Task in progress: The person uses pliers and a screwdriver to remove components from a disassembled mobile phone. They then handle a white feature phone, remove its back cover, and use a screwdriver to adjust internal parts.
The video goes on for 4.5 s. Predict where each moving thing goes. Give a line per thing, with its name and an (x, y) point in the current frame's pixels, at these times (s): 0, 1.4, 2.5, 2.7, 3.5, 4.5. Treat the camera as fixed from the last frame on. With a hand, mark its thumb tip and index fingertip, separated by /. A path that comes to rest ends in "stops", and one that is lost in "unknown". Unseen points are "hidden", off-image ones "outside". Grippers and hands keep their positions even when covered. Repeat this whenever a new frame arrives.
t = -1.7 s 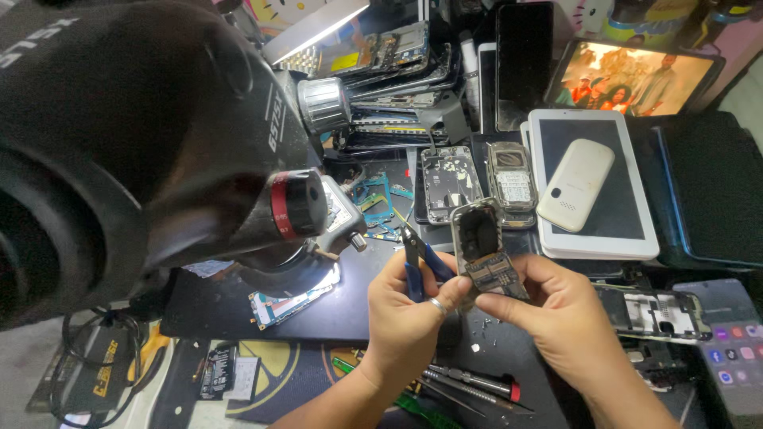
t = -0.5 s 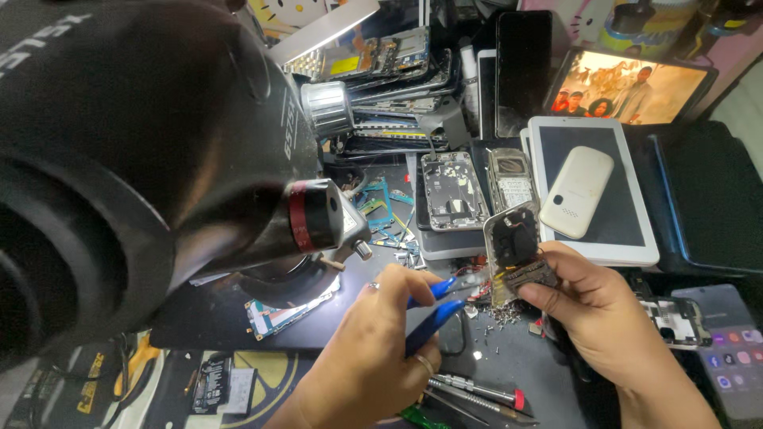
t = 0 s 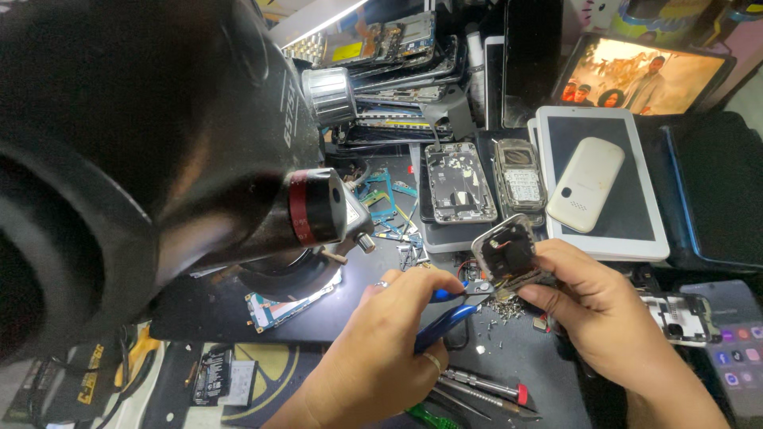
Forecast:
disassembled keypad phone housing with black speaker: (513, 261) (503, 269) (525, 247) (519, 249) (495, 262) (491, 260)
small phone circuit board: (521, 282) (519, 291) (534, 276) (526, 281) (502, 295) (504, 287)
left hand: (434, 347)/(455, 290) (436, 314)/(457, 288) (457, 324)/(441, 298) (464, 325)/(443, 301) (455, 325)/(440, 304) (459, 331)/(438, 307)
right hand: (523, 294)/(508, 259) (521, 307)/(518, 290) (534, 285)/(523, 273) (532, 271)/(521, 282) (516, 300)/(518, 301) (513, 297)/(508, 286)

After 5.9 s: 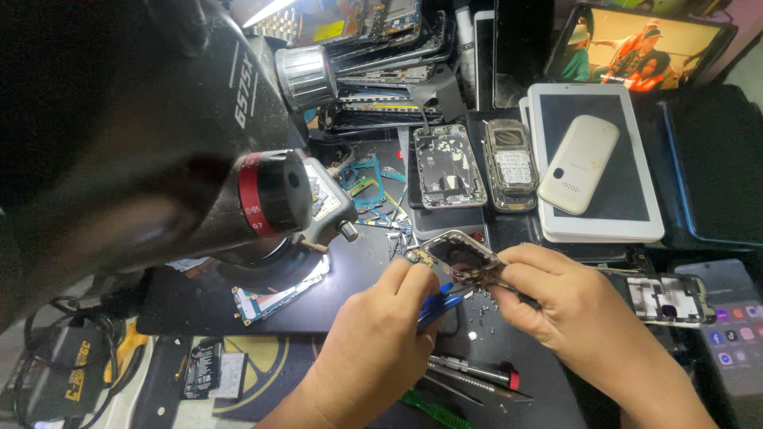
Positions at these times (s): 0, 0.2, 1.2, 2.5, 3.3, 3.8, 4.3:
disassembled keypad phone housing with black speaker: (470, 261) (478, 257) (472, 261) (473, 259) (478, 254) (501, 231) (483, 245)
small phone circuit board: (483, 279) (491, 276) (486, 279) (490, 279) (501, 278) (518, 253) (498, 268)
left hand: (434, 321)/(429, 291) (436, 321)/(435, 295) (429, 336)/(436, 286) (439, 322)/(452, 278) (446, 321)/(434, 289) (432, 334)/(417, 308) (442, 341)/(424, 292)
right hand: (498, 299)/(499, 285) (503, 295)/(507, 283) (500, 299)/(503, 287) (500, 295)/(502, 283) (500, 279)/(501, 267) (527, 260)/(510, 244) (504, 282)/(489, 255)

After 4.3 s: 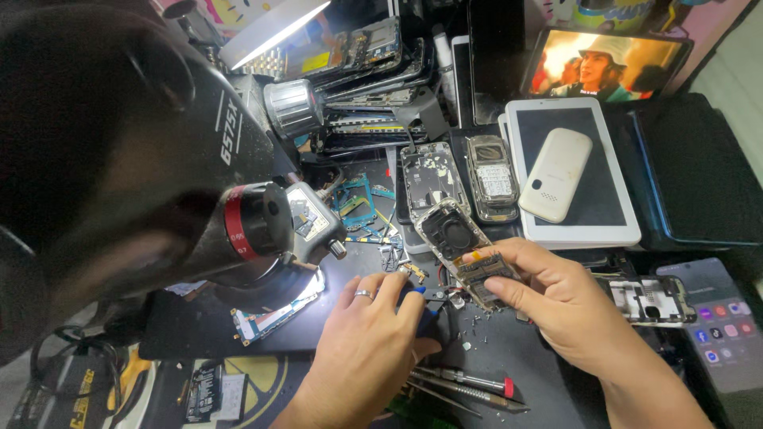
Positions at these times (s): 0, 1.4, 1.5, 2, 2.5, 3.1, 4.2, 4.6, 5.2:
disassembled keypad phone housing with black speaker: (469, 254) (482, 251) (486, 250) (477, 251) (488, 245) (493, 245) (489, 259) (489, 261) (487, 265)
small phone circuit board: (484, 275) (455, 282) (458, 284) (463, 296) (472, 307) (442, 277) (472, 263) (472, 264) (472, 278)
left hand: (432, 349)/(413, 302) (439, 304)/(451, 285) (441, 305)/(452, 284) (442, 308)/(453, 292) (450, 319)/(460, 307) (423, 301)/(426, 273) (412, 286)/(416, 274) (424, 289)/(424, 269) (446, 320)/(431, 280)
right hand: (490, 289)/(475, 263) (491, 267)/(483, 248) (491, 269)/(486, 246) (488, 269)/(487, 258) (497, 259)/(505, 256) (491, 272)/(504, 260) (512, 254)/(498, 253) (511, 256)/(499, 253) (510, 259)/(490, 261)

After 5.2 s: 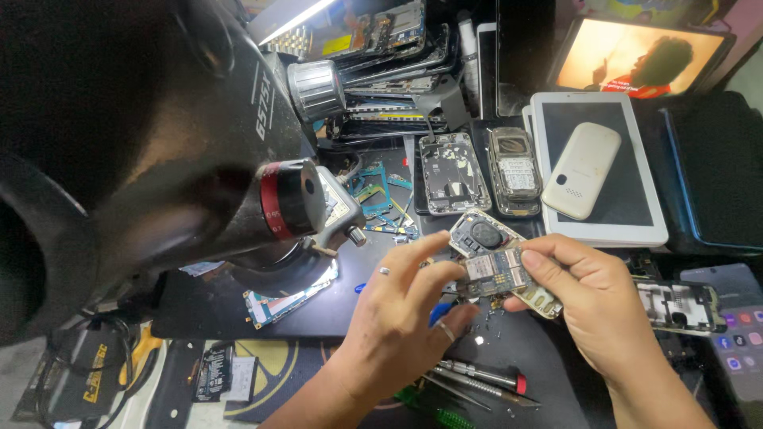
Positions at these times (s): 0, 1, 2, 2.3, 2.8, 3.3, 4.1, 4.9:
blue-handled cutting pliers: (439, 306) (439, 306) (439, 306) (439, 306) (439, 306) (439, 306) (439, 306) (458, 307)
disassembled keypad phone housing with black speaker: (507, 260) (484, 268) (476, 271) (484, 274) (686, 270) (640, 281) (659, 282) (659, 282)
left hand: (466, 313)/(454, 272) (305, 304)/(298, 295) (432, 274)/(452, 242) (432, 281)/(453, 251) (455, 284)/(460, 261) (455, 292)/(463, 272) (430, 296)/(464, 275) (434, 307)/(456, 290)
right hand: (531, 255)/(509, 256) (510, 273)/(490, 239) (501, 299)/(476, 244) (492, 304)/(488, 257) (700, 299)/(697, 267) (632, 329)/(647, 287) (451, 335)/(455, 275) (485, 302)/(507, 320)

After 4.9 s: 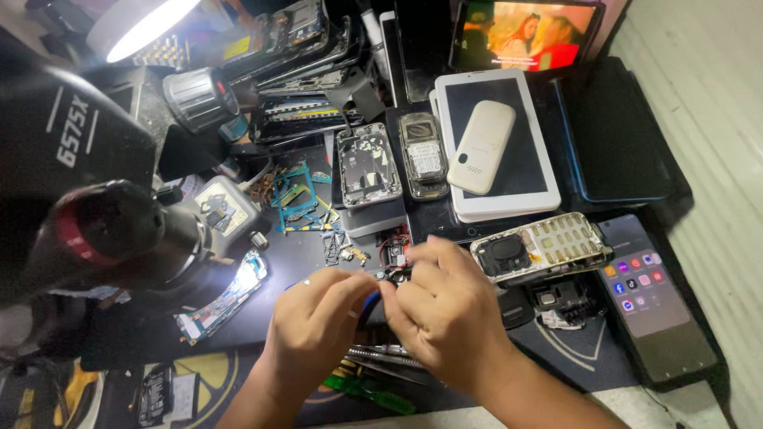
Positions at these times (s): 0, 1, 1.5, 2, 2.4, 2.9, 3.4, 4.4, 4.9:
white feature phone: (482, 147) (482, 147) (482, 147) (482, 147) (482, 147) (493, 177) (408, 279) (414, 258) (407, 259)
left hand: (350, 304)/(365, 285) (353, 302)/(350, 298) (371, 315)/(373, 288) (374, 319)/(371, 314) (369, 320)/(364, 310) (385, 318)/(367, 314) (369, 313)/(339, 265) (373, 319)/(371, 296) (374, 325)/(372, 301)
right hand: (388, 293)/(410, 308) (387, 302)/(415, 312) (394, 311)/(393, 296) (394, 323)/(403, 305) (370, 340)/(391, 331) (467, 233)/(479, 202) (453, 276)/(440, 252) (422, 260)/(446, 195) (414, 271)/(437, 197)

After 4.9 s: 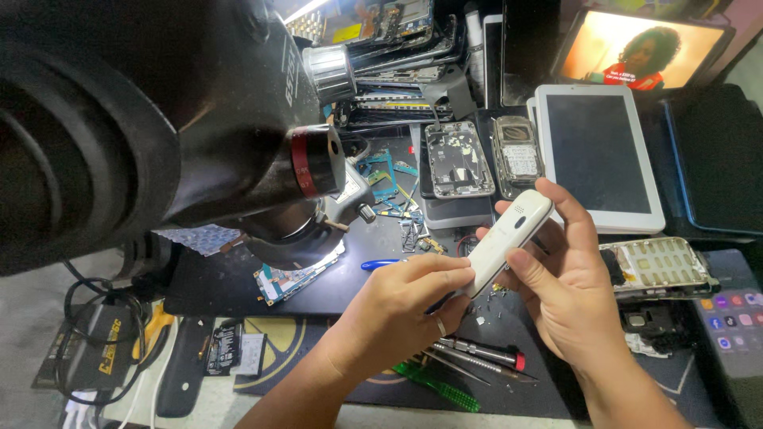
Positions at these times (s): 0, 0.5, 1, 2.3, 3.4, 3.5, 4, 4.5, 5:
white feature phone: (505, 242) (518, 254) (515, 252) (508, 237) (516, 239) (511, 238) (504, 246) (502, 232) (502, 234)
left hand: (467, 300)/(473, 275) (442, 276)/(448, 267) (472, 301)/(474, 283) (476, 302)/(486, 276) (471, 284)/(477, 247) (470, 280)/(478, 247) (478, 289)/(480, 230) (472, 294)/(459, 216) (476, 290)/(461, 219)
right hand: (511, 254)/(540, 186) (553, 232)/(523, 184) (549, 230)/(515, 188) (510, 294)/(536, 173) (483, 288)/(526, 191) (480, 286)/(521, 193) (490, 280)/(521, 198) (501, 269)/(519, 194) (501, 264)/(523, 190)

